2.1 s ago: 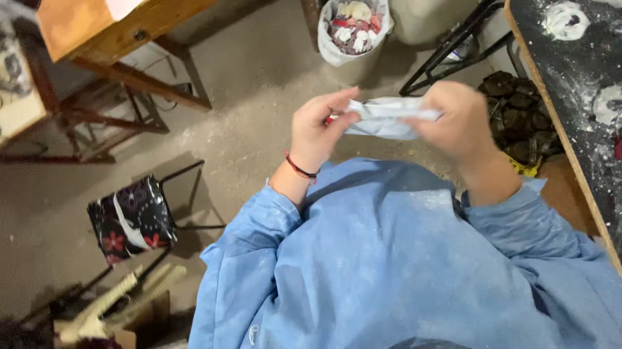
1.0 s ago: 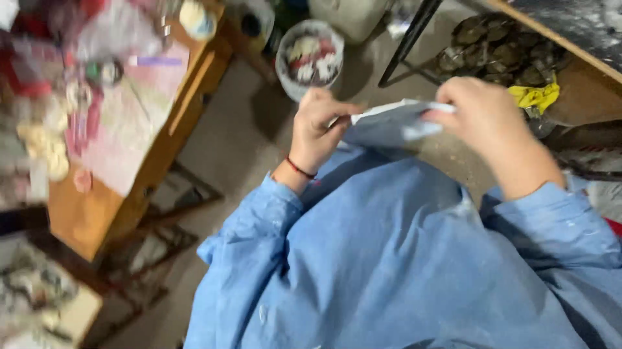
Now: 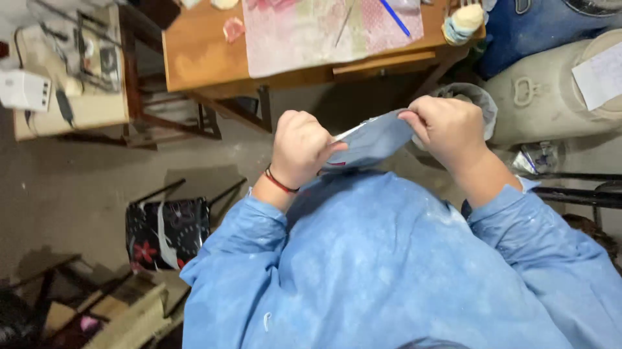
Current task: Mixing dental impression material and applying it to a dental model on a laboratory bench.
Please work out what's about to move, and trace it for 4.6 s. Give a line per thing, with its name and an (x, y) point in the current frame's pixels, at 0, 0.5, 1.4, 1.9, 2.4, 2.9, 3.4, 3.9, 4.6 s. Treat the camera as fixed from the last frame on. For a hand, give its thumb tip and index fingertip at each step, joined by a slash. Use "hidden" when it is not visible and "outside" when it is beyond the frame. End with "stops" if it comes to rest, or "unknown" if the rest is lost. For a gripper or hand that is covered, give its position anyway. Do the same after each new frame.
white alginate powder bag: (369, 142) (343, 28) (349, 27) (350, 27) (357, 16) (354, 16) (348, 27) (346, 28) (347, 24)
black-handled scissors: hidden hidden hidden outside (463, 41) outside outside outside outside
left hand: (339, 134)/(324, 137) (299, 2)/(287, 9) outside outside outside outside outside outside outside
right hand: (399, 116)/(411, 119) outside outside outside (471, 68)/(468, 93) (401, 35)/outside outside outside outside

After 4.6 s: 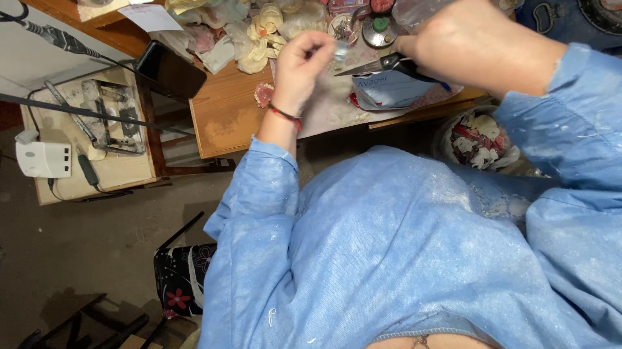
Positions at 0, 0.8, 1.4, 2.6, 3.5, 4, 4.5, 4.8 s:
white alginate powder bag: (391, 89) (391, 89) (391, 89) (391, 89) (404, 92) (539, 222) outside outside
black-handled scissors: (391, 62) outside hidden hidden hidden hidden hidden hidden
small bag corner scrap: (340, 51) (355, 111) (339, 151) (449, 141) hidden hidden hidden hidden
left hand: (337, 51)/(340, 46) (350, 105)/(350, 105) (334, 149)/(335, 149) (448, 138)/(452, 134) (412, 76)/(402, 80) (608, 221)/(587, 215) outside outside
right hand: (436, 51)/(412, 42) (572, 5)/(569, 4) outside (464, 142)/(458, 138) (550, 153)/(550, 170) outside outside outside

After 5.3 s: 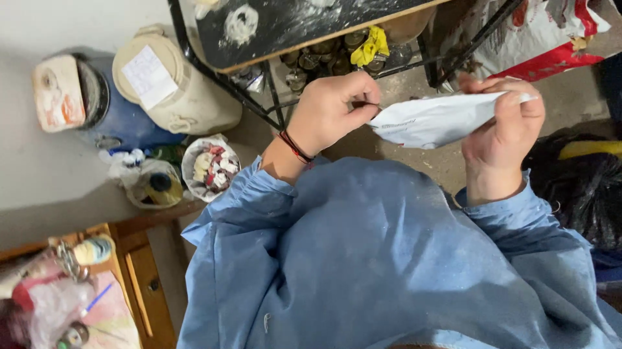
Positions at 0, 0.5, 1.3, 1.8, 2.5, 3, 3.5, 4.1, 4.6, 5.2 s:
white alginate powder bag: (439, 119) (415, 62) outside outside outside outside outside outside outside outside
left hand: (374, 105)/(371, 104) (348, 29)/(353, 35) outside outside outside outside outside stops
right hand: (514, 96)/(495, 98) (470, 30)/(457, 42) outside (520, 30)/(523, 23) outside outside outside outside outside outside

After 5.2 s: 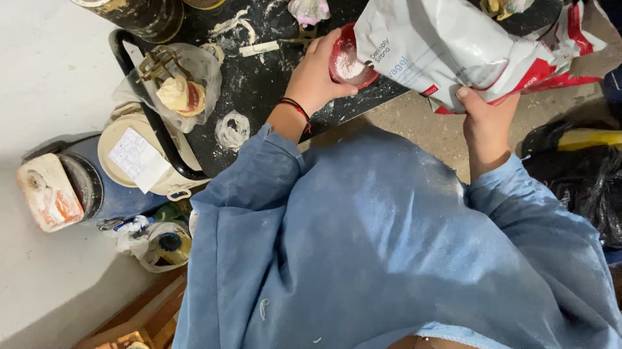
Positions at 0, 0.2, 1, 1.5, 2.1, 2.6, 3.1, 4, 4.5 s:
white alginate powder bag: (447, 50) (443, 51) (452, 49) (492, 31) (211, 63) (223, 110) (194, 138) (205, 122) (202, 123)
left hand: (357, 92)/(341, 29) (357, 92)/(340, 29) (356, 92)/(342, 29) (343, 79)/(318, 20) (240, 134)/(143, 94) (231, 143)/(194, 117) (180, 148)/(173, 144) (174, 132)/(168, 135) (173, 132)/(174, 133)
right hand: (459, 87)/(495, 52) (458, 86)/(486, 55) (460, 89)/(485, 56) (503, 72)/(473, 44) (277, 117)/(250, 136) (205, 76)/(180, 57) (170, 108)/(165, 113) (273, 32)/(277, 23) unknown

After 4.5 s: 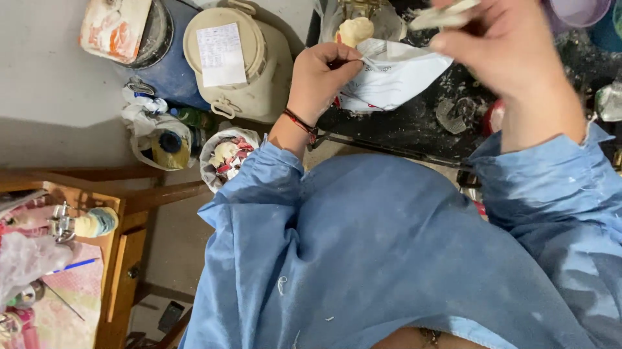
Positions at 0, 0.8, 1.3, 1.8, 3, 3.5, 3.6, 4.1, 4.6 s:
white alginate powder bag: (391, 76) (402, 73) outside hidden hidden hidden hidden hidden hidden
small red mixing bowl: (494, 118) (494, 118) (494, 118) hidden (497, 122) (403, 90) (393, 87) (404, 81) (485, 93)
dark red water bowl: outside outside outside outside hidden hidden (489, 11) (511, 11) (580, 76)
left hand: (359, 63)/(358, 65) (374, 57)/(373, 56) outside outside (472, 118)/(468, 109) (391, 81)/(394, 75) (378, 78)/(380, 73) (387, 79)/(383, 70) (467, 89)/(463, 80)

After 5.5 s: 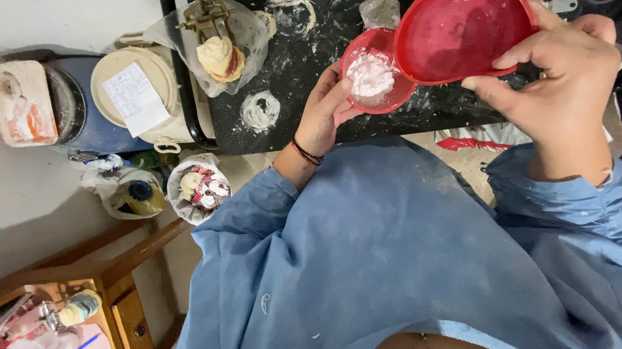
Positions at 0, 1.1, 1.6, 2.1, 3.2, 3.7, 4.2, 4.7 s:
small red mixing bowl: (379, 71) (352, 76) (289, 100) (277, 113) (381, 102) (399, 101) (385, 92) (389, 93)
dark red water bowl: (465, 37) (439, 13) hidden hidden hidden hidden hidden hidden
green mixing spatula: (481, 69) (481, 69) (481, 69) (481, 69) (459, 81) (407, 86) (399, 97) (391, 84)
left hand: (349, 80)/(355, 64) (323, 90)/(329, 69) (263, 96)/(270, 77) (234, 113)/(258, 87) (351, 86)/(378, 83) (374, 72)/(407, 68) (359, 66)/(396, 70) (365, 61)/(397, 69)
right hand: (458, 80)/(501, 65) (446, 46)/(477, 35) unknown

